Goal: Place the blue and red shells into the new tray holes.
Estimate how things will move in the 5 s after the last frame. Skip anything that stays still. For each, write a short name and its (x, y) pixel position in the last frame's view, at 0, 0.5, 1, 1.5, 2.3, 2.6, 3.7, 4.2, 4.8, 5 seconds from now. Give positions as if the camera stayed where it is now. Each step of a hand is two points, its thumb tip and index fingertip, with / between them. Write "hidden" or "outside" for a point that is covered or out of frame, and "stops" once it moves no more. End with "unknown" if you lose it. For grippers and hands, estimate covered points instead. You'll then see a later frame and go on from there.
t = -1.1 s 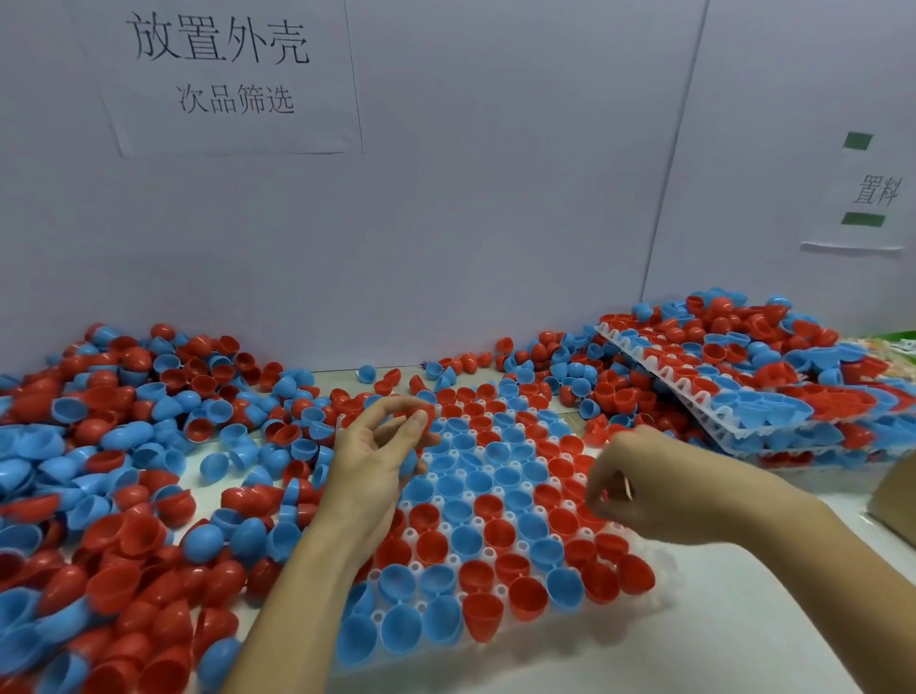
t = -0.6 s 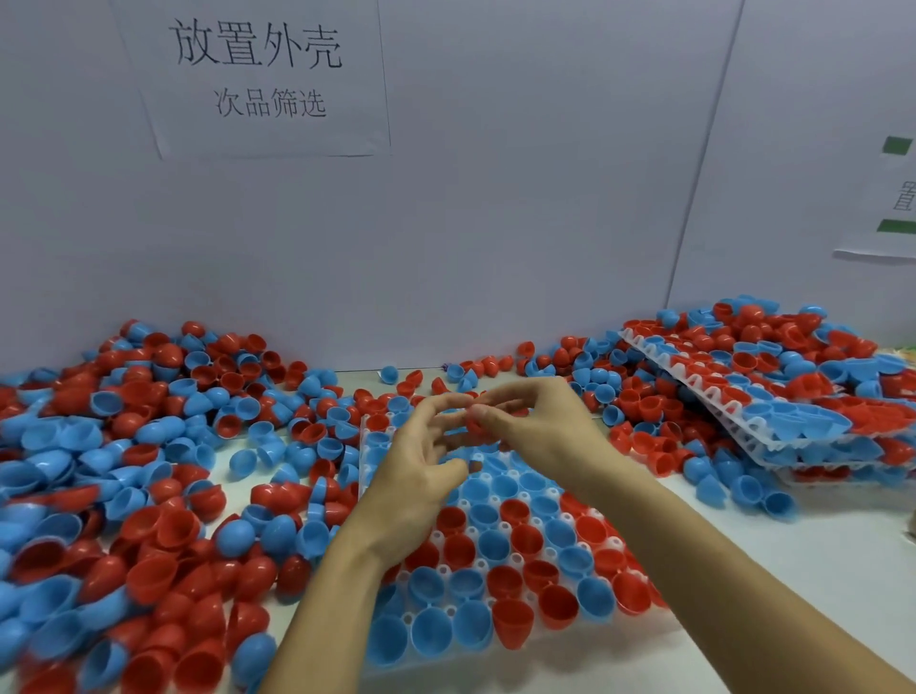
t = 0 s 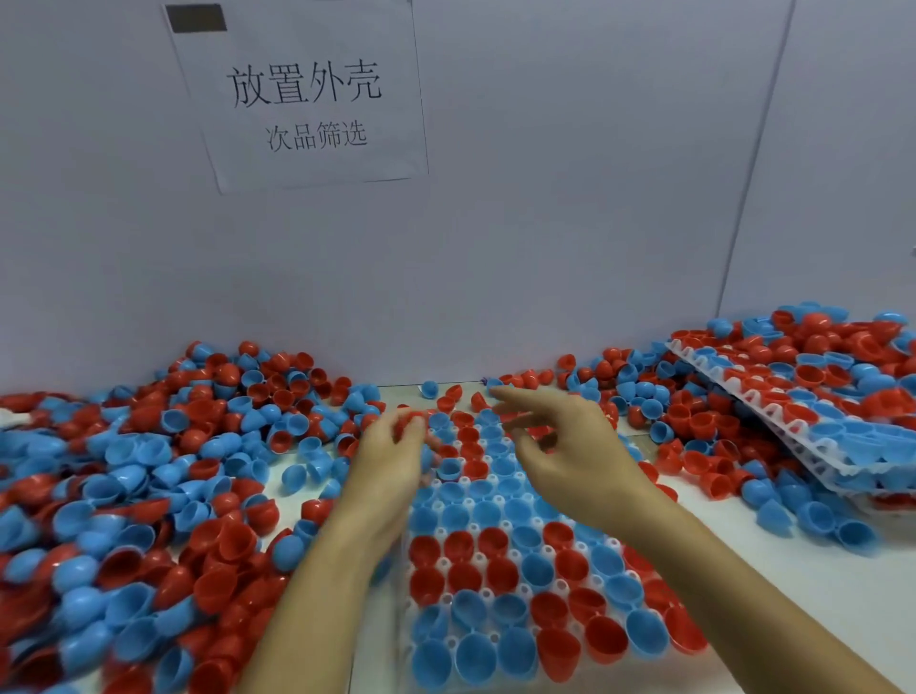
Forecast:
red plastic shell: hidden hidden hidden hidden (356, 347) (386, 344) (413, 374) (400, 408) (415, 423) (416, 423)
red plastic shell: hidden hidden hidden (409, 397) (363, 369) (381, 372) (367, 384) (353, 387) (343, 403) (360, 392)
left hand: (416, 414)/(433, 413) (400, 408)/(411, 402) (377, 414)/(381, 406) (414, 402)/(415, 392) (354, 342)/(356, 343) (395, 339)/(390, 338) (406, 371)/(412, 378) (390, 379)/(392, 375) (346, 398)/(364, 390) (363, 395)/(371, 378)
right hand: (520, 426)/(488, 382) (554, 428)/(522, 405) (563, 418)/(533, 400) (567, 407)/(538, 390) (545, 399)/(517, 381) (489, 369)/(469, 365) (420, 375)/(409, 361) (403, 396)/(392, 397) (421, 426)/(416, 418) (420, 394)/(414, 392)

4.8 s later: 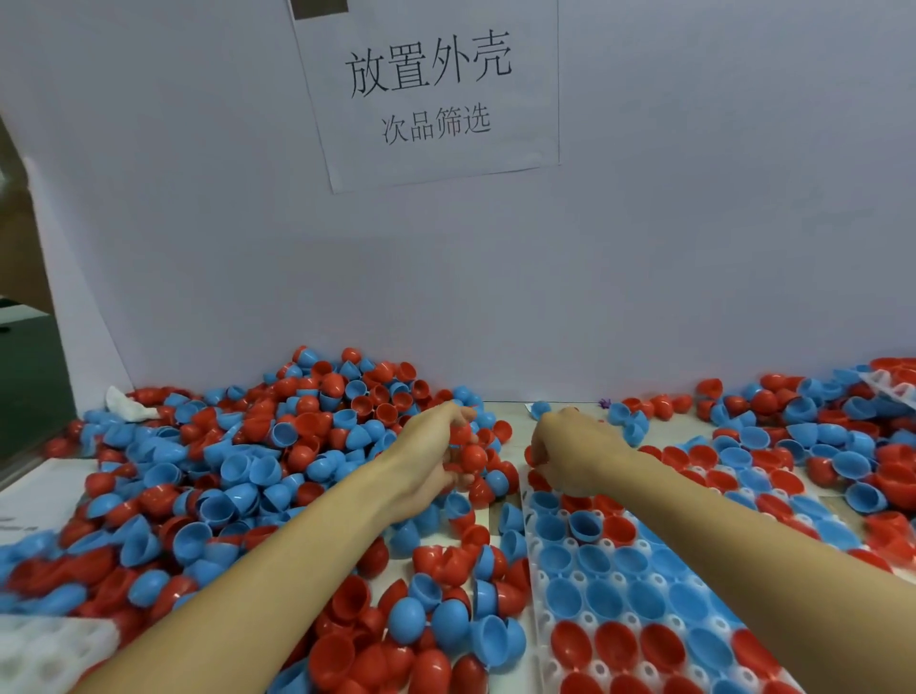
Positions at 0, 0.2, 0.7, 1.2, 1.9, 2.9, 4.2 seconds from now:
white plastic tray filled with shells: (666, 572) (666, 572) (666, 572) (666, 572) (666, 572) (666, 572) (715, 582)
red plastic shell: (532, 455) (534, 456) (534, 456) (534, 456) (534, 456) (534, 456) (564, 449)
red plastic shell: (459, 432) (480, 422) (758, 492) (851, 532) outside outside hidden
left hand: (464, 428)/(482, 417) (484, 428)/(492, 406) (743, 493)/(789, 490) (810, 509)/(878, 443) (872, 521)/(849, 502) (521, 599)/(532, 563) (580, 547)/(584, 562)
right hand: (542, 461)/(533, 449) (548, 428)/(537, 423) (767, 456)/(733, 473) (873, 524)/(822, 480) outside outside outside

